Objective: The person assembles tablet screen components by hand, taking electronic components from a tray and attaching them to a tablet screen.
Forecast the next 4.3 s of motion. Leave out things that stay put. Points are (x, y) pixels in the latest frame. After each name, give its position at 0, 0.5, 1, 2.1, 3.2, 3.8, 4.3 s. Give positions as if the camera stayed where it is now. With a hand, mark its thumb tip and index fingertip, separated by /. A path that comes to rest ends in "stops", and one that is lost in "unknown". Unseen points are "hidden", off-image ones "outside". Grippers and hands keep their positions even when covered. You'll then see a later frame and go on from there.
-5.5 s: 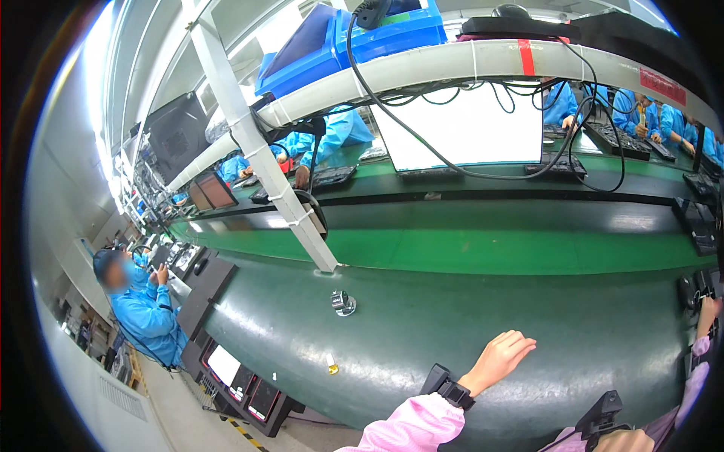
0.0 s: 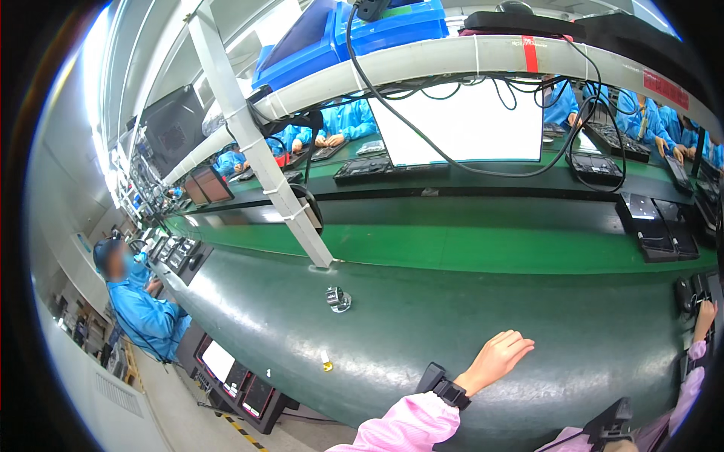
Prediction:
small memory card with yellow tab: hidden hidden hidden (619, 340) (618, 407) stops
black foam tray with two tablets: (658, 226) (658, 226) (658, 226) (658, 226) (634, 230) (630, 231) (584, 265)
left hand: (529, 350)/(531, 342) (528, 348)/(529, 341) (529, 349)/(530, 343) (603, 312)/(606, 303) (586, 262)/(574, 245) (586, 249)/(573, 247) (495, 327)/(479, 323)

